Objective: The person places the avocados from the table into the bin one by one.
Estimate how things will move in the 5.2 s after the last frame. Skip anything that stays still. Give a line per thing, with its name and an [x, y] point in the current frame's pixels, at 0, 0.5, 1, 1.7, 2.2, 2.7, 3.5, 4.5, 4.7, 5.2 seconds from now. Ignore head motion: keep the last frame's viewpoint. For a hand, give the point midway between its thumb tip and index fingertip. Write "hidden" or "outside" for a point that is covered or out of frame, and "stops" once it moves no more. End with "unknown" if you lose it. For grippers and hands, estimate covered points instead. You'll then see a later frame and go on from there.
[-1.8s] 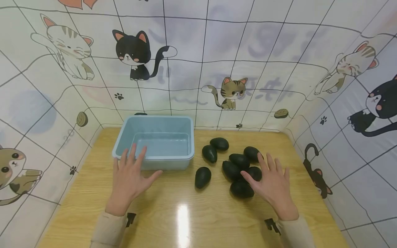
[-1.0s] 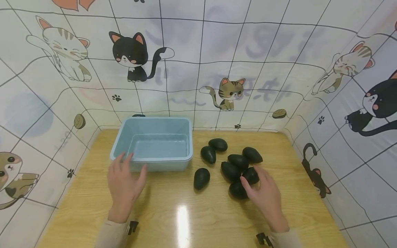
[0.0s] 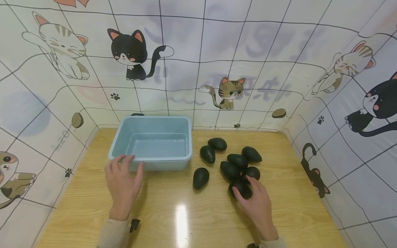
dark green avocado: [239, 190] [239, 190] [240, 190] [239, 191] [240, 189] [241, 187] [241, 179] [240, 175] [239, 173] [237, 171]

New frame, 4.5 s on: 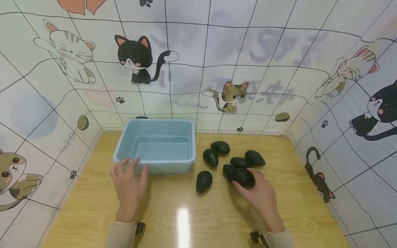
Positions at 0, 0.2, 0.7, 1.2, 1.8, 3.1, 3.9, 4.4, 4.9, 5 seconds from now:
dark green avocado: [243, 178] [243, 176] [240, 174] [238, 172] [232, 167] [216, 156] [212, 152] [206, 148] [199, 149] [199, 148]
right hand: [244, 176] [243, 175] [240, 173] [238, 169] [233, 165] [217, 154] [212, 150] [205, 147] [198, 148] [197, 147]

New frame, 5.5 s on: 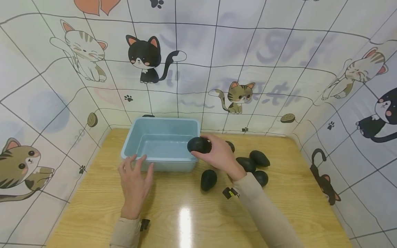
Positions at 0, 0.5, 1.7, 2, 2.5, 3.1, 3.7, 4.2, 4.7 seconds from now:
dark green avocado: [200, 145] [194, 143] [146, 155] stops
right hand: [199, 144] [193, 143] [189, 141] [192, 141] [198, 142] [201, 147] [206, 151] [208, 155] [208, 160]

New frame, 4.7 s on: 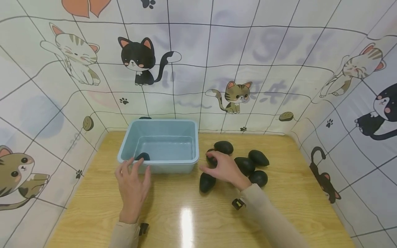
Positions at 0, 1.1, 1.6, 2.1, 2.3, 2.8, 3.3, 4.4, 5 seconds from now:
dark green avocado: [207, 182] [207, 182] [207, 182] [207, 183] [207, 183] [206, 183] [207, 183] [208, 176] [210, 172]
right hand: [206, 161] [205, 172] [205, 175] [204, 178] [204, 178] [204, 179] [204, 179] [206, 172] [208, 168]

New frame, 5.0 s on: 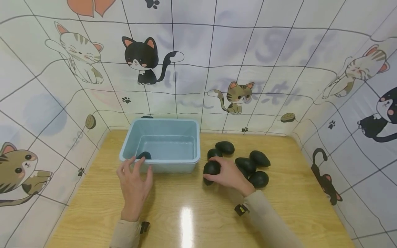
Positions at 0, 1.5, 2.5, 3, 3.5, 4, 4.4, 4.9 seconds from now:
dark green avocado: [212, 172] [214, 161] [211, 151] [210, 145] [204, 142] [198, 139] [197, 138] [191, 136]
right hand: [209, 167] [211, 156] [208, 146] [207, 141] [201, 138] [196, 135] [193, 133] [187, 131]

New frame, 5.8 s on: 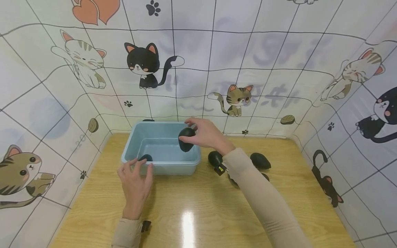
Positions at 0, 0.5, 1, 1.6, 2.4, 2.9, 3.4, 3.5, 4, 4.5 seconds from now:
dark green avocado: [187, 139] [160, 156] stops
right hand: [184, 130] [187, 130] [191, 132] [196, 133] [203, 138] [207, 140] [208, 146] [209, 147] [210, 150] [212, 153]

